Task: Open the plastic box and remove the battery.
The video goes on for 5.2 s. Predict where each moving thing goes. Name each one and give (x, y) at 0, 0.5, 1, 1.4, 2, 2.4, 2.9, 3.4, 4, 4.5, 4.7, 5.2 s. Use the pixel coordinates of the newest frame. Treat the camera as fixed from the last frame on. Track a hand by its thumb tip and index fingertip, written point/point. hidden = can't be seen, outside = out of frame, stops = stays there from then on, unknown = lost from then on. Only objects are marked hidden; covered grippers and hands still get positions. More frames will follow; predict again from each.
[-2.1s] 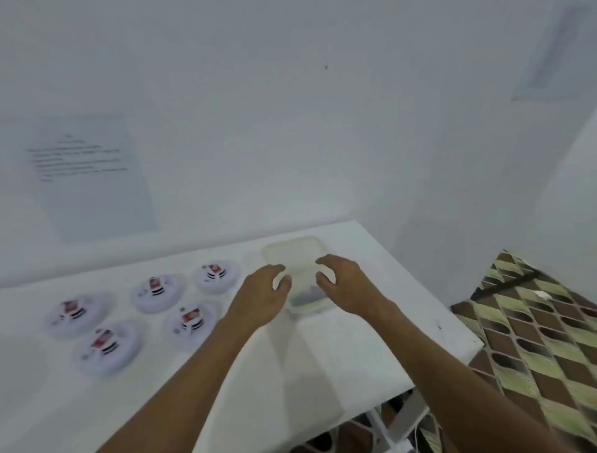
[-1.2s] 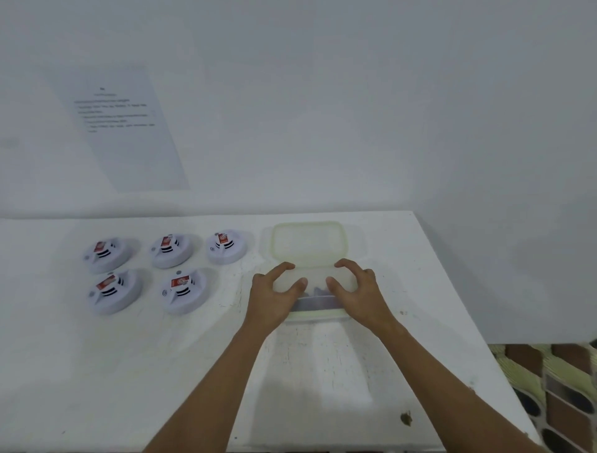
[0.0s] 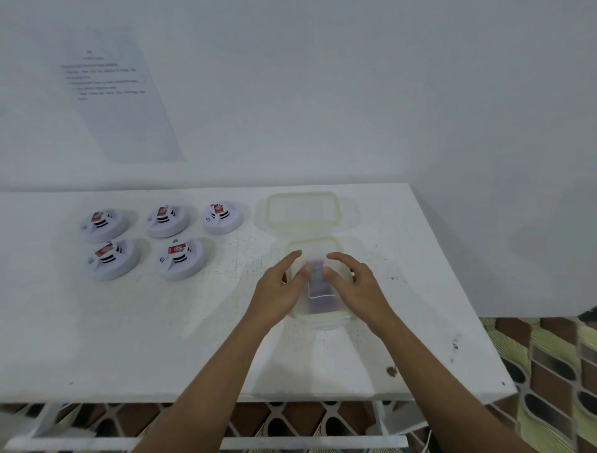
translucent green-rimmed lid: (318, 278) (314, 277) (310, 280) (310, 280) (305, 273) (308, 275) (306, 254) (301, 200) (303, 179) (302, 197) (302, 193) (297, 185)
clear plastic box of batteries: (321, 293) (316, 292) (311, 294) (311, 294) (306, 287) (309, 290) stops
left hand: (308, 263)/(304, 247) (311, 257)/(305, 244) (297, 261)/(294, 251) (312, 273)/(300, 248) (277, 271)/(279, 250) (282, 270)/(277, 254) (284, 247)/(276, 226) (291, 199)/(278, 184) (293, 181)/(280, 164) (295, 200)/(282, 186) (288, 193)/(278, 181) (292, 217)/(274, 205)
right hand: (323, 266)/(322, 253) (317, 259)/(319, 255) (315, 265)/(319, 261) (316, 262)/(319, 255) (320, 286)/(334, 248) (322, 274)/(332, 245) (324, 258)/(340, 223) (312, 202)/(327, 185) (314, 186)/(330, 166) (311, 200)/(328, 186) (318, 192)/(331, 179) (317, 215)/(329, 201)

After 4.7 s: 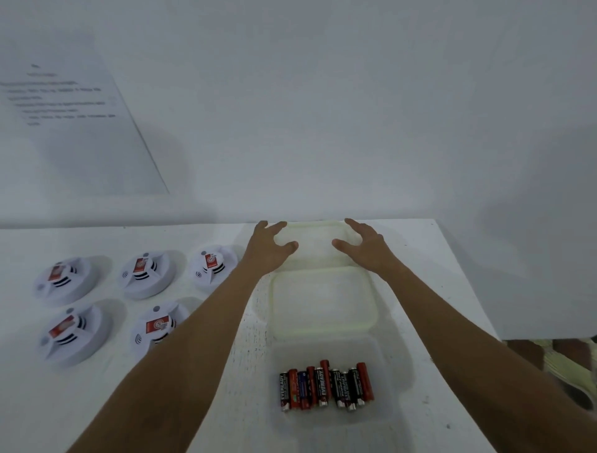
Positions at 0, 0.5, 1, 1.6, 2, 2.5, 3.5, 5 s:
translucent green-rimmed lid: (323, 300) (323, 303) (321, 296) (324, 297) (323, 298) (320, 299) (317, 281) (318, 242)
clear empty plastic box: (323, 315) (323, 316) (322, 311) (327, 315) (325, 319) (322, 319) (319, 307) (317, 281)
left hand: (298, 241)/(284, 222) (307, 286)/(282, 263) (312, 277)/(295, 253) (304, 284)/(287, 259) (323, 289)/(304, 258) (316, 283)/(305, 263) (293, 268)/(279, 248) (297, 237)/(283, 213)
right hand: (334, 240)/(348, 220) (338, 283)/(351, 256) (336, 278)/(343, 253) (334, 285)/(334, 258) (323, 281)/(321, 261) (319, 278)/(322, 266) (339, 282)/(342, 256) (341, 234)/(345, 213)

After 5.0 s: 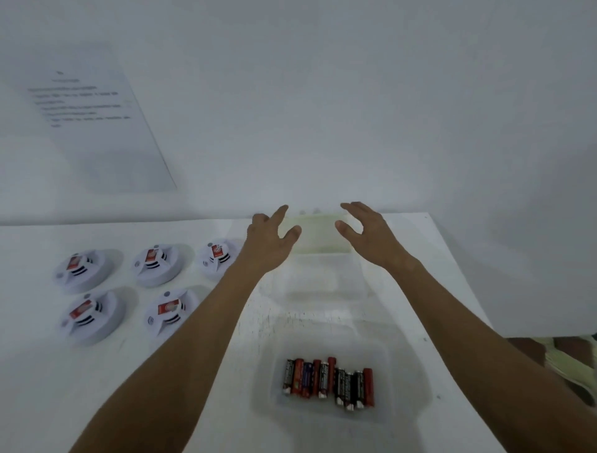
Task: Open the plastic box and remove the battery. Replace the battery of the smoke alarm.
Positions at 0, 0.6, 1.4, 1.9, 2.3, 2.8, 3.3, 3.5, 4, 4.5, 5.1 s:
clear plastic box of batteries: (330, 375) (330, 375) (325, 331) (323, 316) stops
round white smoke alarm: (170, 313) (170, 313) (170, 313) (170, 313) (170, 313) (170, 313) (177, 318) (185, 312) (164, 319) (159, 322) (169, 317)
white mounting plate: hidden hidden hidden hidden hidden hidden hidden (173, 313) (161, 318) (157, 320) (168, 313)
left hand: (298, 225)/(284, 205) (321, 398)/(278, 343) (333, 363)/(270, 316) (325, 342)/(270, 297) (209, 309)/(188, 276) (154, 316)/(148, 289) (147, 313)/(154, 284) (135, 311)/(147, 281) (133, 344)/(146, 291) (127, 352)/(135, 303) (134, 344)/(150, 292)
right hand: (338, 222)/(342, 205) (365, 420)/(378, 342) (359, 369)/(366, 316) (349, 347)/(369, 292) (235, 324)/(259, 267) (170, 338)/(201, 284) (164, 356)/(181, 293) (173, 353)/(180, 281) (153, 373)/(156, 291) (150, 376)/(156, 292) (160, 368)/(166, 286)

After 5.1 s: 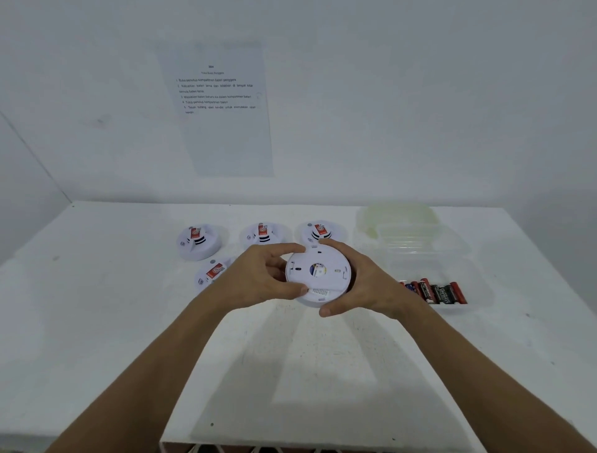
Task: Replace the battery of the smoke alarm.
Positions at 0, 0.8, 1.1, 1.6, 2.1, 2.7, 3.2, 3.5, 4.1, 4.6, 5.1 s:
round white smoke alarm: (319, 274) (327, 274) (346, 272) (339, 292) (379, 277) (443, 246) (459, 236) (466, 233) (462, 234) (466, 234) (460, 240)
white mounting plate: (318, 270) (319, 270) (278, 278) (292, 315) stops
green battery: hidden hidden (329, 267) (329, 267) (357, 274) (427, 238) (430, 212) (396, 230) (388, 249) hidden hidden
blue and yellow battery: hidden hidden (328, 276) (328, 276) (328, 276) (328, 276) (328, 276) (328, 276) (328, 276) (501, 211) (490, 222)
left hand: (304, 291)/(305, 251) (315, 296)/(306, 261) (281, 302)/(262, 280) (309, 292)/(307, 274) (357, 291)/(360, 266) (434, 250)/(434, 243) (424, 208)/(426, 209) (398, 223)/(393, 223) (387, 238)/(387, 238) (458, 227)/(465, 215) (457, 244)/(453, 222)
right hand: (322, 313)/(315, 248) (327, 309)/(322, 249) (347, 312)/(342, 250) (344, 333)/(331, 268) (382, 313)/(369, 252) (453, 280)/(433, 227) (468, 268)/(453, 217) (472, 264)/(463, 214) (471, 261)/(456, 216) (474, 265)/(458, 213) (470, 271)/(451, 219)

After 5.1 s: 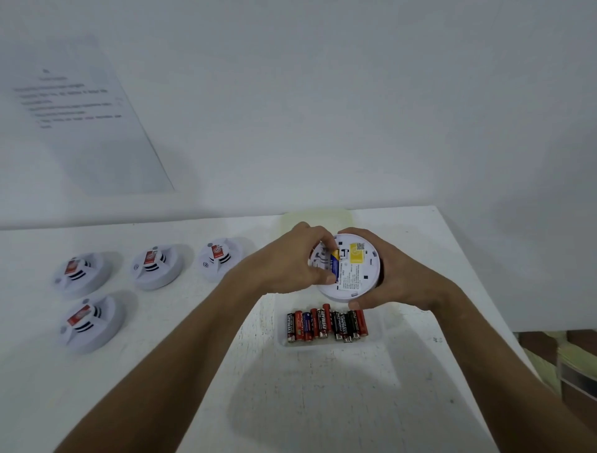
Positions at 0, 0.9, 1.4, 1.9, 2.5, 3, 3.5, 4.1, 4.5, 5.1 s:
round white smoke alarm: (347, 267) (352, 262) (358, 261) (358, 262) (387, 280) (401, 301) (369, 296) (359, 292) (389, 281) (396, 298)
blue and yellow battery: (335, 264) (315, 234) (296, 272) stops
black battery: (322, 322) (322, 322) (322, 322) (322, 322) (322, 322) (323, 311) (339, 293) (337, 292) (375, 298) (375, 298)
left hand: (336, 276)/(336, 248) (317, 222)/(308, 215) (305, 263)/(297, 261) (294, 256)/(296, 254) (334, 307)/(323, 293) (330, 310)/(326, 304) (351, 287)/(347, 288) (344, 306)/(327, 252) (332, 287)/(323, 278) (335, 330)/(328, 309)
right hand: (351, 307)/(334, 243) (357, 301)/(343, 240) (360, 297)/(351, 242) (361, 298)/(351, 244) (389, 326)/(379, 256) (401, 349)/(391, 274) (362, 341)/(356, 265) (362, 337)/(347, 262) (391, 326)/(380, 254) (399, 344)/(386, 271)

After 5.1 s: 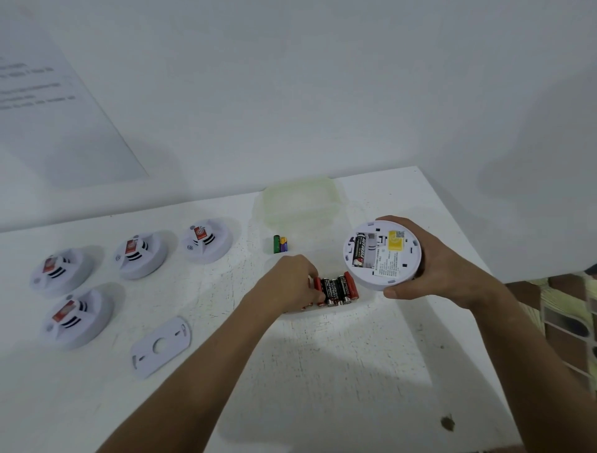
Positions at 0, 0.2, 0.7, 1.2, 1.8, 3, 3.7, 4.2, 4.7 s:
round white smoke alarm: (382, 254) (378, 253) (366, 252) (340, 263) (310, 266) (214, 288) (167, 307) (129, 311) (131, 303)
white mounting plate: (160, 346) (160, 346) (160, 346) (160, 346) (160, 346) (155, 350) (98, 308) (112, 310) (113, 303)
red battery: (318, 285) (318, 284) (319, 233) (330, 248) (292, 259) (202, 292) hidden hidden hidden
left hand: (326, 295)/(318, 276) (324, 284)/(319, 273) (318, 233)/(324, 215) (334, 237)/(327, 233) (308, 275)/(301, 235) (160, 369)/(137, 332) (104, 342)/(90, 303) (113, 343)/(114, 295) (114, 333)/(120, 276)
right hand: (387, 297)/(370, 229) (384, 295)/(367, 229) (371, 294)/(354, 228) (345, 302)/(326, 235) (317, 304)/(294, 237) (236, 327)/(196, 266) (179, 348)/(143, 281) (144, 352)/(118, 282) (145, 342)/(122, 273)

